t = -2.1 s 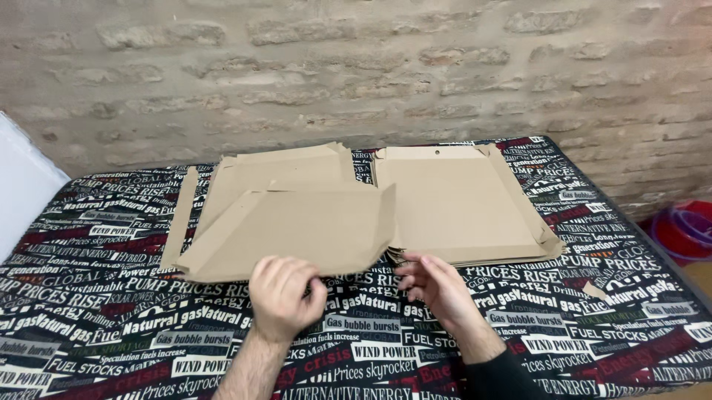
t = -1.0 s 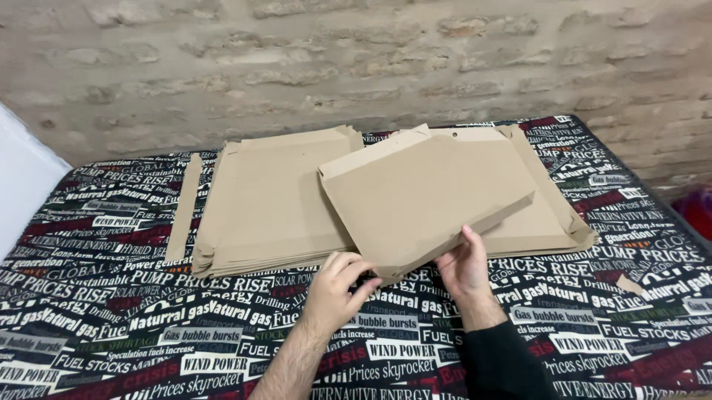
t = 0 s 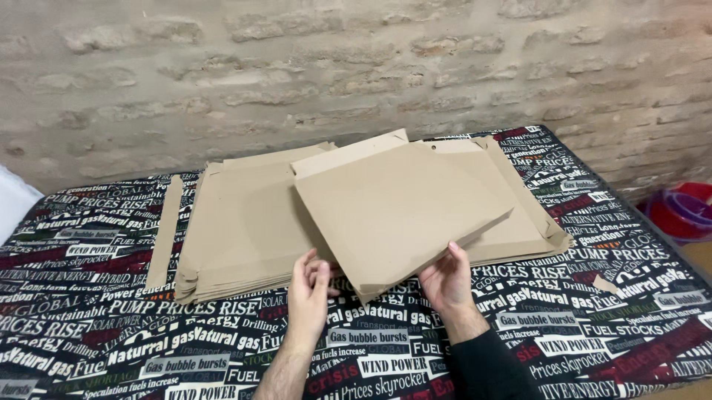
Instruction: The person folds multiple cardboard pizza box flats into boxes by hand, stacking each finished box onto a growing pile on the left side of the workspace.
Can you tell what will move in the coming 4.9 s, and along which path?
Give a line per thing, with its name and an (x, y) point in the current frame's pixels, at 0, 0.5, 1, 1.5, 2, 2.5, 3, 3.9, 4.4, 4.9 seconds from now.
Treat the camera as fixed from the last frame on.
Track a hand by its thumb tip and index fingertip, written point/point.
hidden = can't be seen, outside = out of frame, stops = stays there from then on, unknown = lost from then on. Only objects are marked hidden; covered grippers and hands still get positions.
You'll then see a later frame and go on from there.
brown cardboard pizza box base: (398, 211) (371, 230) (384, 263) (385, 237) (366, 236) (380, 277) (376, 247) (355, 243) (363, 260) (404, 219)
left hand: (329, 267)/(318, 253) (285, 263)/(294, 253) (261, 255)/(296, 249) (238, 283)/(299, 245) (315, 266)/(306, 246) (295, 271)/(312, 261) (330, 302)/(335, 273) (284, 271)/(296, 260) (294, 265)/(306, 265) (385, 316)/(377, 285)
right hand: (449, 242)/(438, 226) (517, 244)/(463, 216) (471, 239)/(457, 244) (464, 234)/(449, 241) (465, 252)/(425, 221) (484, 228)/(441, 226) (465, 226)/(444, 235) (503, 233)/(448, 231) (454, 238)/(448, 238) (441, 240)/(446, 236)

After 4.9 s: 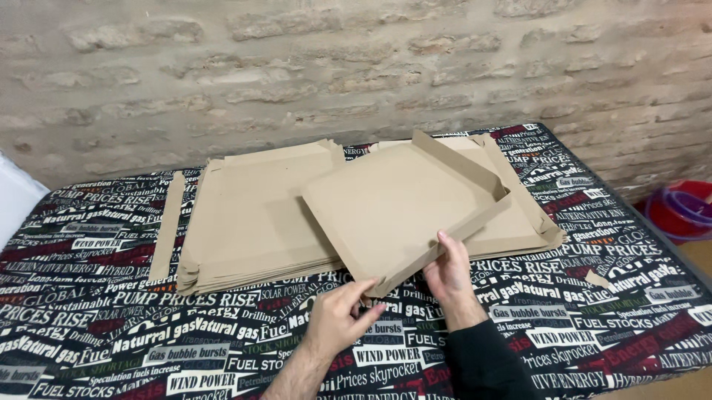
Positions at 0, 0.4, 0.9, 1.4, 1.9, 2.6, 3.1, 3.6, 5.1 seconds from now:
brown cardboard pizza box base: (403, 213) (403, 216) (401, 206) (353, 215) (277, 244) (276, 242) (278, 242) (278, 244) (270, 246)
brown cardboard pizza box lid with hole: (501, 222) (501, 222) (501, 222) (501, 222) (501, 222) (501, 222) (455, 192) (455, 190) (474, 222)
left hand: (384, 306)/(376, 277) (374, 299)/(376, 294) (381, 298)/(378, 295) (415, 326)/(405, 319) (363, 293)/(359, 292) (373, 291)/(362, 272) (373, 291)/(362, 272) (376, 288)/(369, 276) (426, 272)/(418, 232)
right hand: (439, 235)/(444, 231) (449, 230)/(450, 229) (435, 240)/(442, 233) (442, 232)/(423, 225) (444, 225)/(447, 219) (411, 253)/(418, 241) (419, 254)/(416, 248) (465, 245)/(457, 244) (461, 260)/(459, 251)

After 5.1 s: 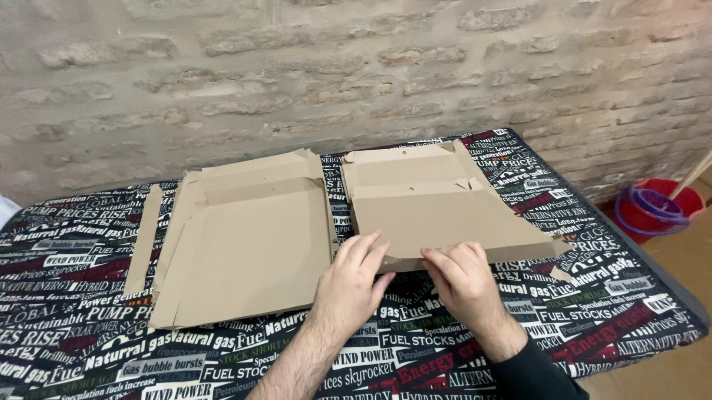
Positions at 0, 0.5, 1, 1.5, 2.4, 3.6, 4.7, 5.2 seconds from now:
brown cardboard pizza box lid with hole: (436, 224) (419, 217) (358, 237) (372, 205) (368, 205) (334, 204) (373, 214) (382, 215)
left hand: (394, 275)/(385, 236) (325, 275)/(314, 259) (249, 274)/(243, 263) (348, 291)/(341, 279) (346, 294)/(344, 283) (296, 276)/(280, 257) (305, 299)/(276, 261) (368, 307)/(368, 296)
right hand: (427, 262)/(424, 253) (449, 277)/(438, 280) (434, 252)/(429, 237) (414, 239)/(427, 225) (422, 236)/(432, 227) (466, 264)/(421, 204) (457, 232)/(442, 218) (442, 233)/(448, 229)

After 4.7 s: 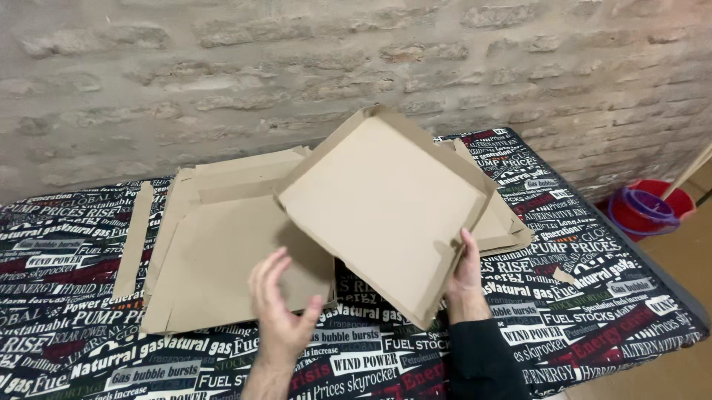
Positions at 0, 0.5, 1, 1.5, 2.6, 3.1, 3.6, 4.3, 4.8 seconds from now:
brown cardboard pizza box base: (241, 258) (241, 258) (241, 258) (241, 258) (241, 258) (241, 258) (241, 258) (248, 254) (256, 254)
brown cardboard pizza box lid with hole: (384, 211) (402, 212) (401, 209) (394, 205) (365, 207) (369, 233) (382, 222) (450, 152) (405, 131)
left hand: (310, 299)/(279, 259) (374, 307)/(374, 296) (374, 306)/(370, 299) (372, 306)/(371, 300) (307, 285)/(286, 257) (276, 282)/(277, 253) (174, 296)/(174, 285) (187, 330)/(174, 312) (193, 342)/(186, 328)
right hand: (462, 230)/(445, 215) (446, 231)/(452, 227) (444, 233)/(449, 223) (437, 237)/(445, 230) (501, 254)/(441, 204) (473, 224)/(450, 221) (456, 227)/(446, 226) (498, 188)/(501, 189) (443, 140)/(447, 120)

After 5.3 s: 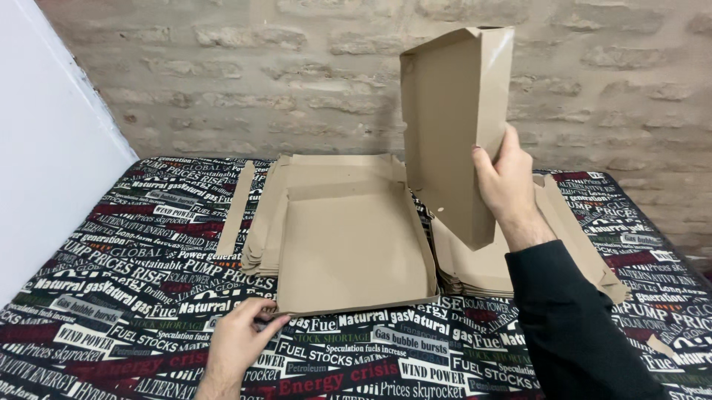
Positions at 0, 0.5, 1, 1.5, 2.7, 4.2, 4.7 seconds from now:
brown cardboard pizza box base: (353, 249) (352, 246) (349, 249) (315, 301) hidden hidden hidden
brown cardboard pizza box lid with hole: (451, 133) (351, 141) (332, 197) (343, 234) (351, 246) stops
left hand: (287, 320)/(276, 308) (297, 320)/(274, 291) (296, 319)/(275, 291) (292, 307)/(274, 288) (291, 326)/(282, 284) (276, 290)/(264, 281) (273, 290)/(264, 287)
right hand: (481, 148)/(495, 127) (394, 163)/(401, 148) (356, 214)/(351, 190) (353, 284)/(341, 257) (431, 284)/(437, 270) (422, 291)/(435, 263) (421, 292)/(434, 262)

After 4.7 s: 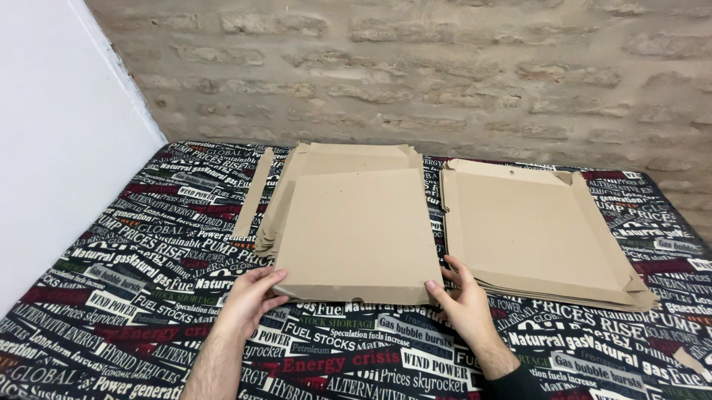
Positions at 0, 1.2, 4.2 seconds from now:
brown cardboard pizza box lid with hole: (358, 231) (360, 234) (191, 172)
left hand: (284, 272)/(277, 269) (290, 275)/(292, 283) (259, 206)/(244, 191)
right hand: (430, 284)/(446, 255) (442, 277)/(446, 267) (411, 323)/(403, 318)

